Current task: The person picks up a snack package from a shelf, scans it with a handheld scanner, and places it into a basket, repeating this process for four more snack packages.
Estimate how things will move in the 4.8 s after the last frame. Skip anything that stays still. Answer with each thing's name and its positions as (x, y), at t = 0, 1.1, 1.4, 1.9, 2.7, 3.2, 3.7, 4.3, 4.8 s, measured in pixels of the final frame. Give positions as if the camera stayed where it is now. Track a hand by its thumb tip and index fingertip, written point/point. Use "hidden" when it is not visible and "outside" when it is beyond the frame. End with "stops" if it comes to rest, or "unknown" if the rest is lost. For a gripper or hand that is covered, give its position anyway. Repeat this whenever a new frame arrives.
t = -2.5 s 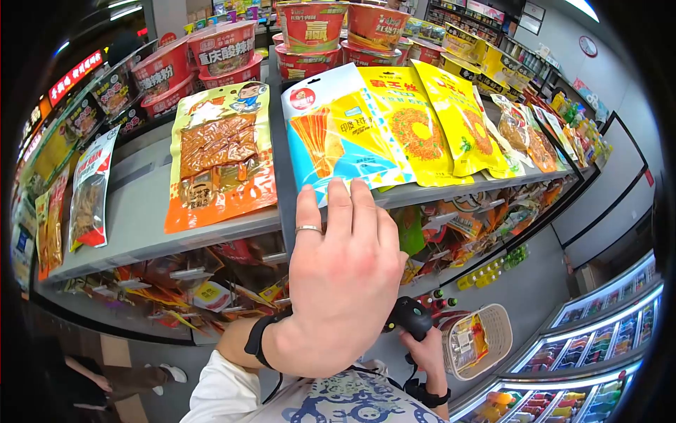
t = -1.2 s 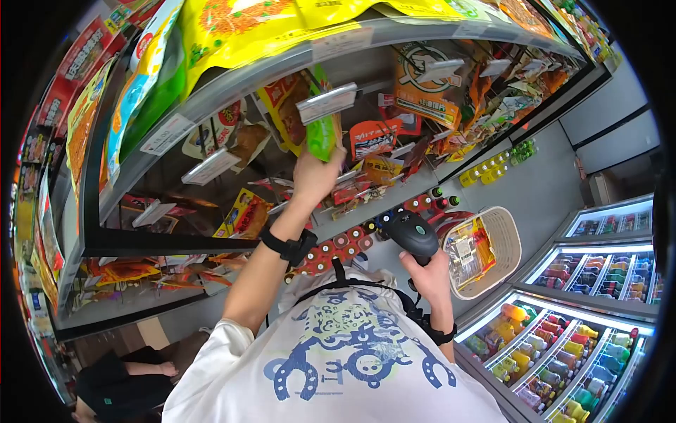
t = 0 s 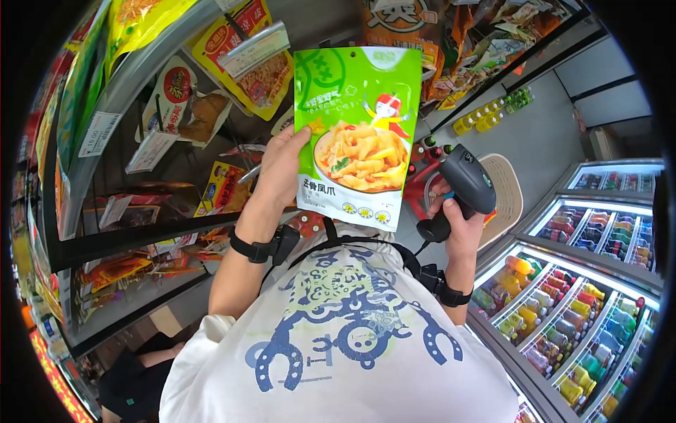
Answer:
black handheld barcode scanner: (466, 184) (421, 179) (437, 176) (432, 156) (426, 137) (443, 166) (430, 197) (422, 204) (420, 209)
green snack pouch: (356, 137) (302, 145) (314, 147) (349, 168) (346, 161) (334, 135) (333, 123) hidden hidden
left hand: (309, 129)/(324, 124) (320, 124)/(363, 140) (341, 131)/(382, 145) (348, 138)/(393, 151) (314, 197)/(329, 162) (311, 185)/(315, 152) (320, 171)/(324, 138) unknown
right hand: (443, 198)/(445, 179) (403, 204)/(404, 186) (415, 197)/(414, 169) (418, 178)/(413, 158) (410, 165)/(411, 144) (424, 191)/(425, 169) (411, 220)/(417, 207) (405, 228)/(411, 212) (404, 232)/(409, 217)

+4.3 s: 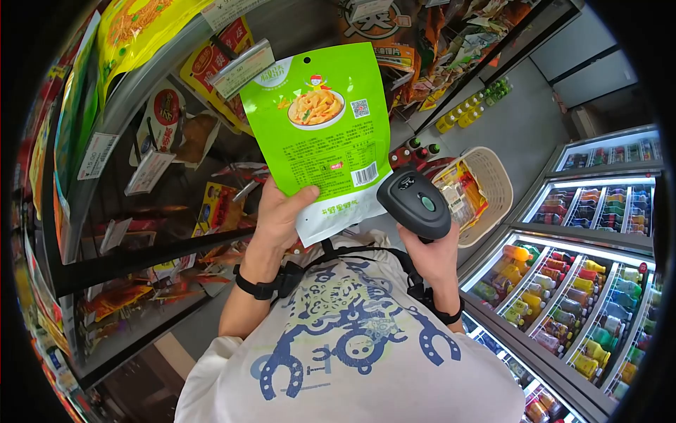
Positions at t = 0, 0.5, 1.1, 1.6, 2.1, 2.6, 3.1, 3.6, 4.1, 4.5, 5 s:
black handheld barcode scanner: (415, 203) (414, 208) (423, 214) (426, 233) (437, 284) (443, 315) (482, 319) (496, 313) (510, 286) (501, 284) (459, 277)
green snack pouch: hidden hidden (328, 148) (341, 166) (365, 244) (378, 276) (435, 282) (459, 283) (471, 273) (433, 214) (427, 186)
right hand: (402, 228)/(405, 212) (401, 232)/(405, 217) (409, 240)/(409, 226) (414, 257)/(415, 244) (399, 303)/(425, 278) (405, 329)/(425, 314) (448, 336)/(467, 318) (470, 322)/(483, 313) (482, 301)/(498, 283) (477, 293)/(483, 283) (442, 288)/(447, 283)

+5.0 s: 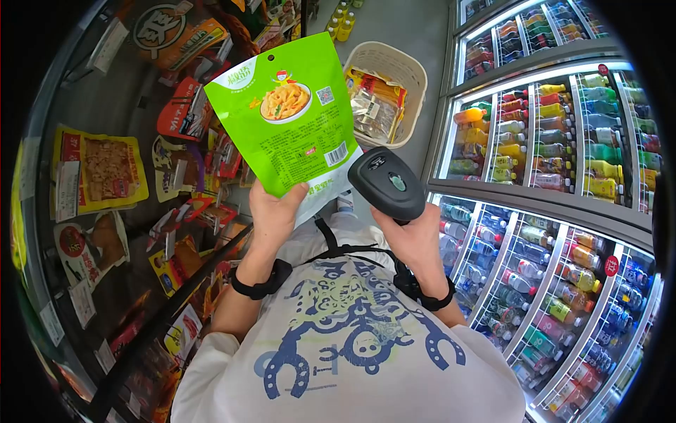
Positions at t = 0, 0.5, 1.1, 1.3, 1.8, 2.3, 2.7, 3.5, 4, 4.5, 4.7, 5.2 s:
black handheld barcode scanner: (388, 184) (369, 175) (388, 184) (407, 191) (471, 168) (499, 176) (489, 157) (476, 152) (443, 141) (364, 168) (337, 189) (318, 204)
green snack pouch: (289, 123) (265, 115) (280, 124) (300, 119) (371, 111) (362, 115) (364, 114) (363, 107) stops
left hand: (302, 185)/(296, 168) (282, 178)/(275, 161) (286, 176)/(279, 156) (301, 164)/(294, 142) (375, 124)/(374, 116) (379, 127)/(378, 124) (379, 125)/(370, 122) (372, 139)/(371, 136) (313, 198)/(310, 193) (273, 240)/(270, 234) (262, 245)/(261, 241) (224, 264)/(224, 261)
right hand: (376, 208)/(380, 199) (357, 203)/(361, 190) (376, 211)/(379, 203) (392, 215)/(396, 207) (462, 184)/(461, 183) (489, 183)/(488, 184) (482, 168)/(481, 169) (471, 164)/(470, 165) (438, 158)/(439, 158) (364, 194)/(368, 189) (339, 212)/(345, 206) (321, 230)/(327, 223)

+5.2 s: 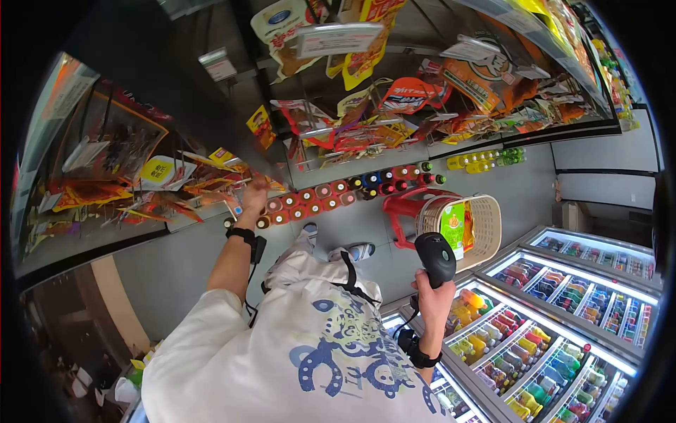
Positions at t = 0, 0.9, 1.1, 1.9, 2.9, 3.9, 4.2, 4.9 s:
black handheld barcode scanner: (435, 258) (411, 249) (410, 252) (405, 250) (404, 247) (394, 217) (434, 229) (476, 279)
white and yellow snack pouch: (164, 172) (164, 172) (164, 169) (164, 167) (160, 180) (229, 240) (278, 234) (407, 242)
left hand: (264, 186)/(265, 184) (171, 171)/(155, 174) (161, 172)/(144, 180) (168, 157)/(154, 167) (162, 190)/(156, 191) (206, 253)/(208, 247) (261, 205)/(276, 200) (434, 207)/(449, 226)
right hand: (420, 271)/(421, 271) (398, 264)/(402, 262) (398, 269)/(403, 265) (393, 268)/(399, 265) (394, 264)/(400, 262) (391, 238)/(397, 229) (424, 248)/(425, 244) (462, 291)/(462, 289)

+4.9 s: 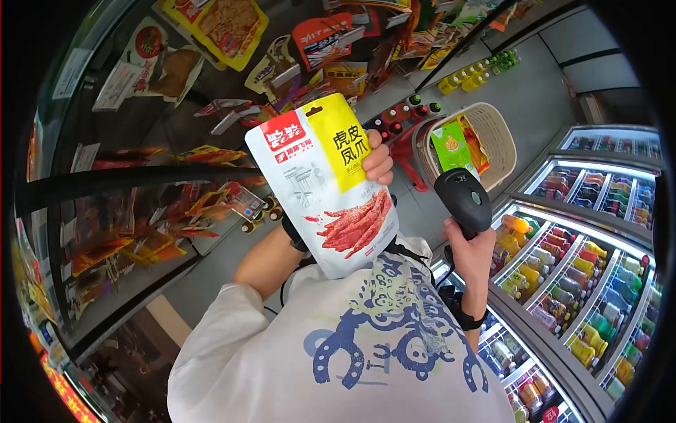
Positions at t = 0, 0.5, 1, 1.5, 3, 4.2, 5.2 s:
black handheld barcode scanner: (464, 201) (499, 216) (507, 234) (514, 227) (511, 238) (492, 230) (498, 231)
white and yellow snack pouch: (325, 185) (397, 173) (466, 161) (479, 158) (463, 129) (449, 128) (447, 123)
left hand: (332, 133)/(370, 147) (406, 123)/(426, 136) (441, 132)/(448, 128) (466, 192)/(470, 170) (450, 171)/(452, 154) (434, 173)/(436, 157) (434, 171)/(432, 151)
right hand: (448, 222)/(451, 220) (477, 234)/(480, 222) (489, 252)/(491, 229) (491, 246)/(497, 224) (493, 250)/(497, 246) (480, 247)/(481, 241) (484, 247)/(487, 239)

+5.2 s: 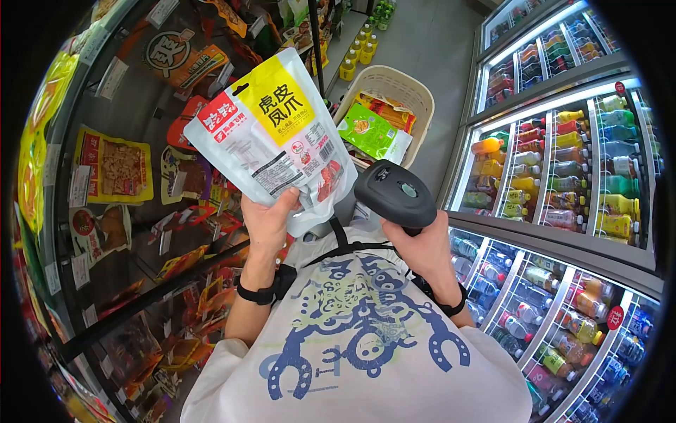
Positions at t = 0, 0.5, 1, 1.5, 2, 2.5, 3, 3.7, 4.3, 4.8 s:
black handheld barcode scanner: (395, 196) (410, 198) (467, 180) (471, 154) (467, 176) (458, 218) (465, 253) (466, 229) (458, 221) (487, 179)
white and yellow snack pouch: (277, 143) (299, 152) (353, 135) (367, 115) (383, 104) (378, 109) (390, 104) (387, 106) stops
left hand: (294, 189)/(285, 173) (309, 184)/(300, 167) (352, 165)/(347, 145) (369, 141)/(362, 122) (378, 125)/(382, 113) (381, 117)/(382, 115) (393, 114)/(394, 113) (393, 124)/(397, 124) (401, 136)/(406, 139) (368, 133)/(372, 136)
right hand: (385, 222)/(389, 211) (402, 222)/(405, 213) (457, 192)/(453, 195) (467, 166)/(464, 174) (454, 185)/(458, 187) (440, 222)/(442, 227) (450, 257)/(450, 260) (453, 236)/(454, 239) (446, 226)/(446, 231) (482, 190)/(481, 191)

